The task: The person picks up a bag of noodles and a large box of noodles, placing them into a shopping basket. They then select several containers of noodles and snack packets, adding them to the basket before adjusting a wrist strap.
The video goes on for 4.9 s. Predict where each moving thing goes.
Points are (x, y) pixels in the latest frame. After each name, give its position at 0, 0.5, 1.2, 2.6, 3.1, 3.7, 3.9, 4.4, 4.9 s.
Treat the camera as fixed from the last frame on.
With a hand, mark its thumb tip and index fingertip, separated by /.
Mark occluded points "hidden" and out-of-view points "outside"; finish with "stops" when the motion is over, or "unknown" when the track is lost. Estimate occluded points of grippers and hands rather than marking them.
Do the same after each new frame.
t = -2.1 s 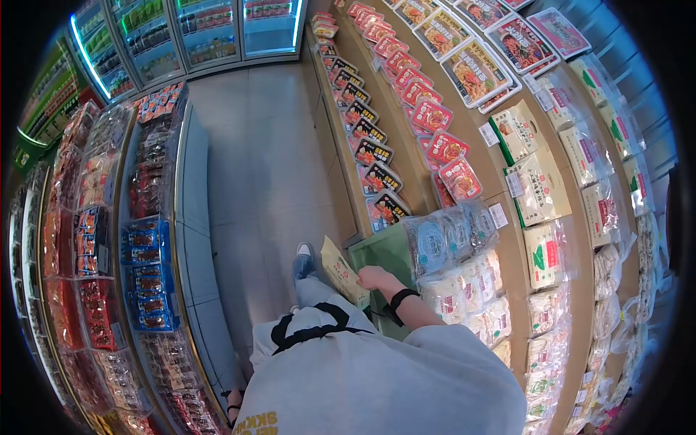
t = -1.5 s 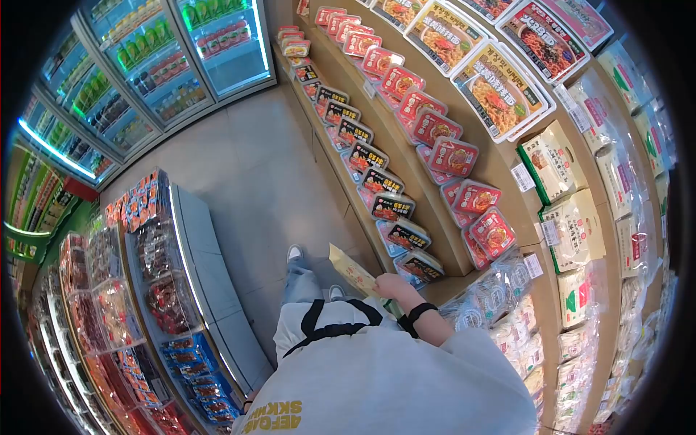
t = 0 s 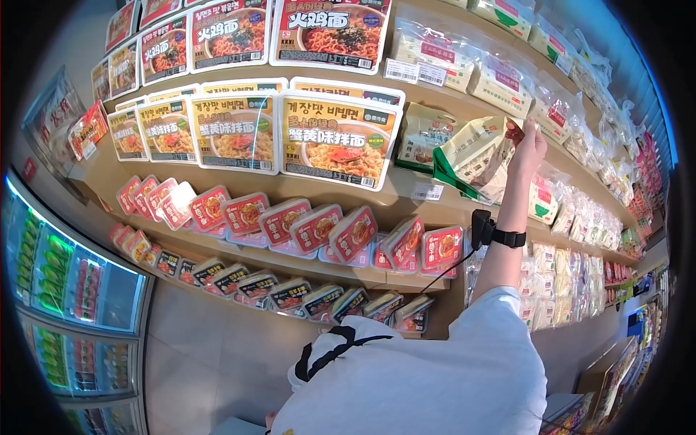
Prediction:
cream bag of egg noodles: (476, 158) (448, 147) (428, 160) hidden (438, 161) stops
left hand: (278, 406)/(276, 406) (282, 396)/(282, 397) (283, 386)/(285, 387) (285, 386)/(283, 385) (259, 380)/(255, 377) (289, 363)/(295, 360) outside unknown
right hand: (530, 118)/(516, 122) (477, 108)/(471, 124) (433, 128)/(438, 137) unknown

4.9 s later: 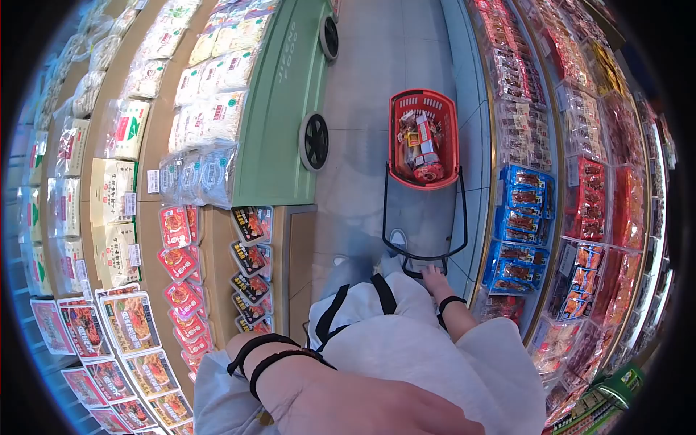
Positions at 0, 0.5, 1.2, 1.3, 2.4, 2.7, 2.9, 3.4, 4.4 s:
red shopping basket with black handle: (424, 140) (421, 134) (390, 126) (386, 129) (387, 104) (390, 104) (389, 113) (380, 102) (296, 124)
large red and white noodle box: (424, 135) (424, 135) (424, 135) (424, 135) (424, 135) (424, 135) (407, 145) (409, 124) (297, 142)
right hand: (427, 282)/(424, 273) (415, 268)/(418, 265) (340, 227)/(338, 212) (335, 227)/(330, 211) (408, 174)/(414, 177) (403, 161)/(409, 165) (402, 165)/(407, 170) (420, 137)/(423, 145) (333, 153)/(321, 147)

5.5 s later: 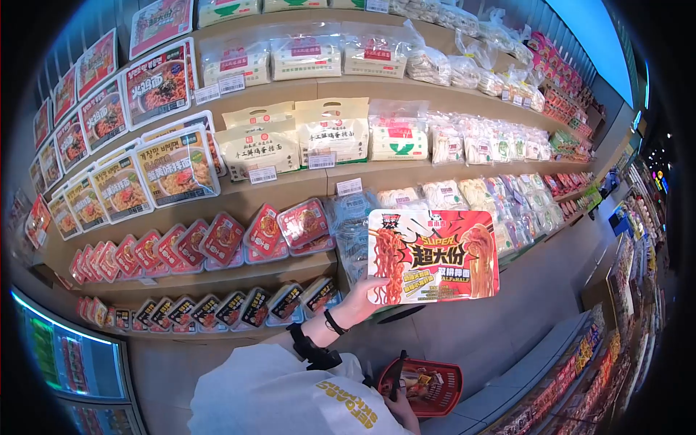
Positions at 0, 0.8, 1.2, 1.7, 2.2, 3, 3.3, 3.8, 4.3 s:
red shopping basket with black handle: (422, 387) (412, 396) (406, 405) (393, 410) (383, 414) (366, 420) (362, 419) hidden hidden
large red and white noodle box: (433, 256) (365, 377) (309, 401) (192, 396) (178, 410) (149, 390) (115, 381) outside (93, 417)
left hand: (386, 281)/(396, 266) (339, 393)/(340, 386) (283, 424)/(280, 410) (180, 425)/(175, 409) (167, 428)/(160, 413) (153, 424)/(148, 407) (137, 429)/(134, 412) outside outside/(108, 431)
right hand: (381, 399)/(386, 392) (424, 397)/(422, 394) (426, 399)/(424, 396) (391, 396)/(392, 395) unknown

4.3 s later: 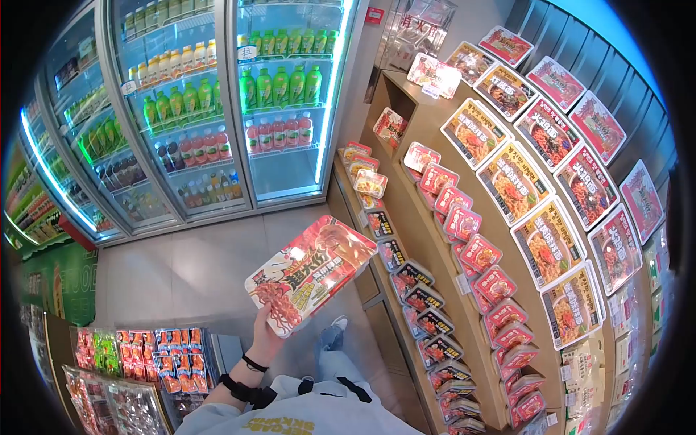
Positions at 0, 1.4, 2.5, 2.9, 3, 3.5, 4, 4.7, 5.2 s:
red shopping basket with black handle: hidden (386, 272) (369, 281) (371, 296) (367, 305) (362, 326) (359, 337) (370, 353) (391, 362)
large red and white noodle box: (311, 274) (434, 72) (434, 79) stops
left hand: (268, 303)/(285, 292) (415, 65)/(416, 61) (411, 73)/(404, 76) (426, 98)/(430, 102) (421, 98)/(427, 108) (406, 111)/(409, 87) (425, 133)/(412, 114) (491, 195)/(483, 177) (538, 222)/(534, 205)
right hand: (427, 407)/(430, 404) (383, 253)/(385, 255) (333, 241)/(338, 249) (329, 238)/(331, 247) (323, 239)/(321, 247) (319, 260)/(322, 269) (325, 264)/(330, 275) (339, 273)/(341, 278) (360, 289)/(361, 293)

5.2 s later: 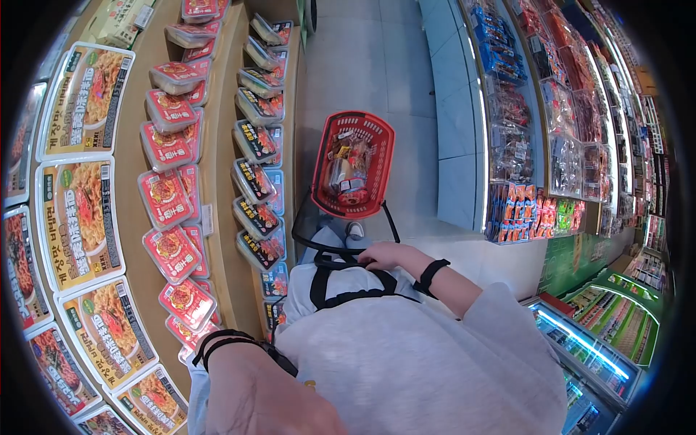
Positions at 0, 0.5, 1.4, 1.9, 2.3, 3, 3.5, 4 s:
red shopping basket with black handle: (352, 164) (345, 156) (333, 157) (345, 148) (346, 146) (358, 104) (398, 49) (385, 37)
left hand: outside outside outside (126, 401)/outside outside (392, 408)/(430, 434) (516, 103)/(511, 102) (430, 70)/(424, 74)
right hand: (368, 270)/(363, 263) (355, 263)/(350, 256) (360, 253)/(355, 247) (369, 250)/(363, 244) (363, 244)/(358, 241) (387, 200)/(381, 198) (427, 130)/(412, 125) (446, 121)/(434, 121)

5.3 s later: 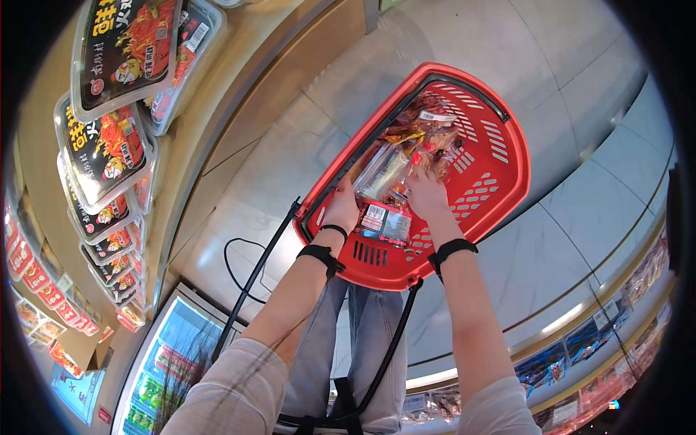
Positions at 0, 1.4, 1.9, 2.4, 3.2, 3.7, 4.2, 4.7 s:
black-lidded noodle container: (381, 172) (300, 333) outside (189, 419) (132, 334) (120, 307) (116, 313) (112, 318)
black-lidded noodle container: (385, 223) (469, 317) outside outside (168, 423) (136, 353) (137, 347) (125, 346)
left hand: (352, 201)/(342, 170) (249, 390)/(238, 344) outside outside/(187, 429) (137, 347)/(132, 341) (128, 319)/(122, 314) (126, 321)/(117, 319) (127, 338)/(125, 328)
right hand: (414, 193)/(410, 176) (503, 323)/(526, 290) outside outside (166, 414)/(168, 403) (133, 341)/(136, 333) (132, 332)/(135, 324) (120, 333)/(121, 323)

